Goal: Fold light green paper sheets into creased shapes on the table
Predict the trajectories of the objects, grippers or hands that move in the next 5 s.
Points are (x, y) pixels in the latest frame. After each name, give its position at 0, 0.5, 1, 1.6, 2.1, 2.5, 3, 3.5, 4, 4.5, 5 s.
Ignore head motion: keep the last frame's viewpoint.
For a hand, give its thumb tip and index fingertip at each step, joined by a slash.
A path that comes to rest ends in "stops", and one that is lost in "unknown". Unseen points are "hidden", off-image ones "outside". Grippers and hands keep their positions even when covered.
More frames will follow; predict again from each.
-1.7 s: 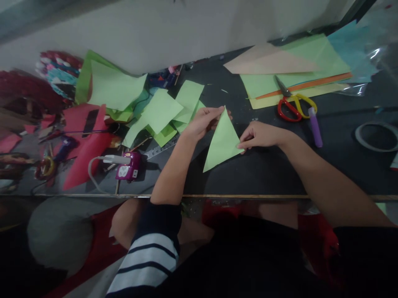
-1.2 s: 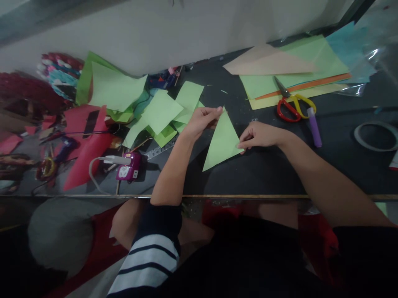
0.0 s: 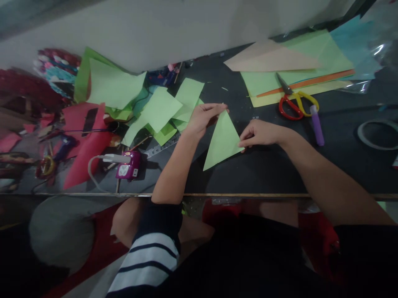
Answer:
light green paper triangle: (224, 142) (223, 143) (223, 137) (223, 122) (223, 129) (222, 130) (224, 131) (239, 155) (239, 154) (259, 118) (245, 107)
left hand: (227, 104)/(225, 111) (223, 106)/(222, 106) (233, 125)/(218, 127) (218, 102)/(215, 105) (204, 92)/(207, 100) (212, 99)/(213, 104) (212, 99)/(211, 107) (249, 116)/(237, 127) (253, 124)/(236, 133) (234, 126)/(229, 127) (234, 103)/(230, 113)
right hand: (235, 149)/(242, 153) (236, 150)/(237, 152) (232, 148)/(240, 146) (232, 120)/(234, 121) (232, 129)/(237, 127) (231, 130)/(236, 129) (231, 130)/(239, 128) (230, 114)/(235, 116) (230, 114)/(235, 118) (277, 78)/(277, 86) (279, 78)/(269, 91)

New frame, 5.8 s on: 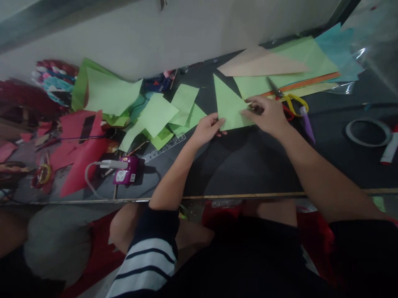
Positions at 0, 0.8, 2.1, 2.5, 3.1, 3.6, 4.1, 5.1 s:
light green paper triangle: (230, 109) (234, 105) (224, 96) (218, 99) (212, 95) (206, 95) (228, 136) (221, 117)
left hand: (226, 119)/(227, 121) (220, 106)/(221, 105) (200, 91)/(211, 98) (210, 102)/(211, 102) (207, 100)/(207, 102) (202, 98)/(201, 101) (225, 136)/(226, 135) (212, 105)/(210, 109)

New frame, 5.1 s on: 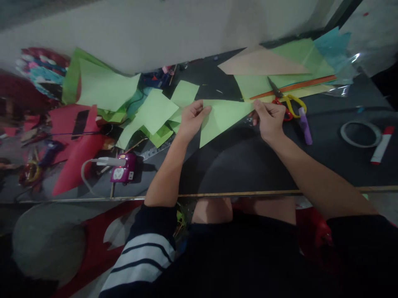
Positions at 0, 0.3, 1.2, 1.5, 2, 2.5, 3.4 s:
light green paper triangle: (221, 116) (220, 117) (223, 119) (220, 120) (218, 112) (215, 98) (225, 94)
left hand: (213, 103)/(211, 107) (212, 103)/(211, 108) (218, 109)/(217, 107) (216, 109)/(215, 109) (196, 95)/(195, 97) (236, 113)/(233, 124) (191, 90)/(190, 99)
right hand: (256, 96)/(252, 120) (253, 103)/(246, 116) (238, 108)/(244, 115) (234, 111)/(242, 116) (230, 117)/(238, 120) (227, 118)/(232, 126) (235, 117)/(241, 120)

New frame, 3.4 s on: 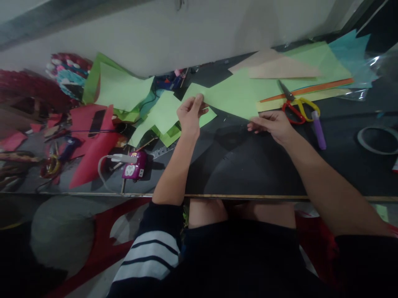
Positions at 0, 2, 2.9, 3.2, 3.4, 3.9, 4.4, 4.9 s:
light green paper triangle: (236, 96) (245, 122) (245, 122) (246, 122) (245, 122) (246, 121) (241, 123) (238, 123)
left hand: (202, 91)/(201, 101) (227, 111)/(213, 118) (218, 99)/(216, 105) (218, 102)/(216, 105) (218, 102)/(215, 106) (217, 99)/(212, 107) (202, 92)/(211, 101) (213, 93)/(212, 112)
right hand: (245, 119)/(251, 122) (260, 108)/(257, 112) (256, 108)/(256, 111) (258, 107)/(257, 110) (256, 107)/(257, 110) (260, 106)/(260, 110) (255, 109)/(254, 111) (252, 111)/(250, 113)

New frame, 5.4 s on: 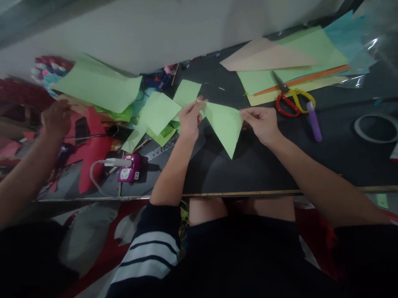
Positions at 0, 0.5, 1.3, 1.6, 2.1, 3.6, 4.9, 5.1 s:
light green paper triangle: (225, 124) (229, 121) (237, 154) (242, 156) (256, 131) (229, 100) (236, 119) (235, 120)
left hand: (201, 100)/(204, 100) (195, 90)/(202, 100) (243, 126)/(224, 136) (245, 132)/(229, 140) (233, 140)/(231, 142) (219, 113)/(219, 118) (220, 110)/(222, 111) (219, 109)/(221, 110)
right hand: (234, 112)/(235, 117) (240, 107)/(241, 113) (236, 109)/(237, 115) (224, 123)/(233, 124) (263, 89)/(266, 94) (259, 94)/(255, 109) (242, 106)/(247, 110) (243, 106)/(247, 110)

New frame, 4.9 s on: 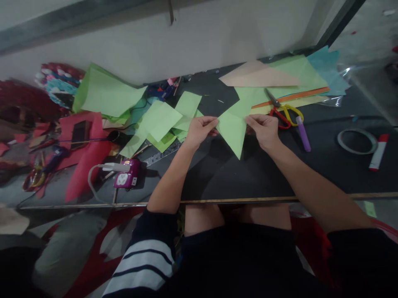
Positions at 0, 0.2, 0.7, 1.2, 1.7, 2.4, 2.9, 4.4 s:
light green paper triangle: (234, 129) (233, 130) (221, 148) (199, 121) (214, 121) (219, 129) (203, 105) (235, 101)
left hand: (219, 120)/(221, 121) (218, 119)/(221, 120) (228, 126)/(212, 134) (188, 95)/(184, 111) (216, 115)/(218, 113) (219, 110)/(218, 113) (173, 90)/(179, 98) (214, 106)/(216, 121)
right hand: (240, 117)/(244, 121) (241, 117)/(244, 121) (220, 140)/(227, 139) (227, 147)/(233, 145) (220, 111)/(217, 111) (226, 116)/(224, 118) (261, 98)/(263, 104) (242, 110)/(243, 107)

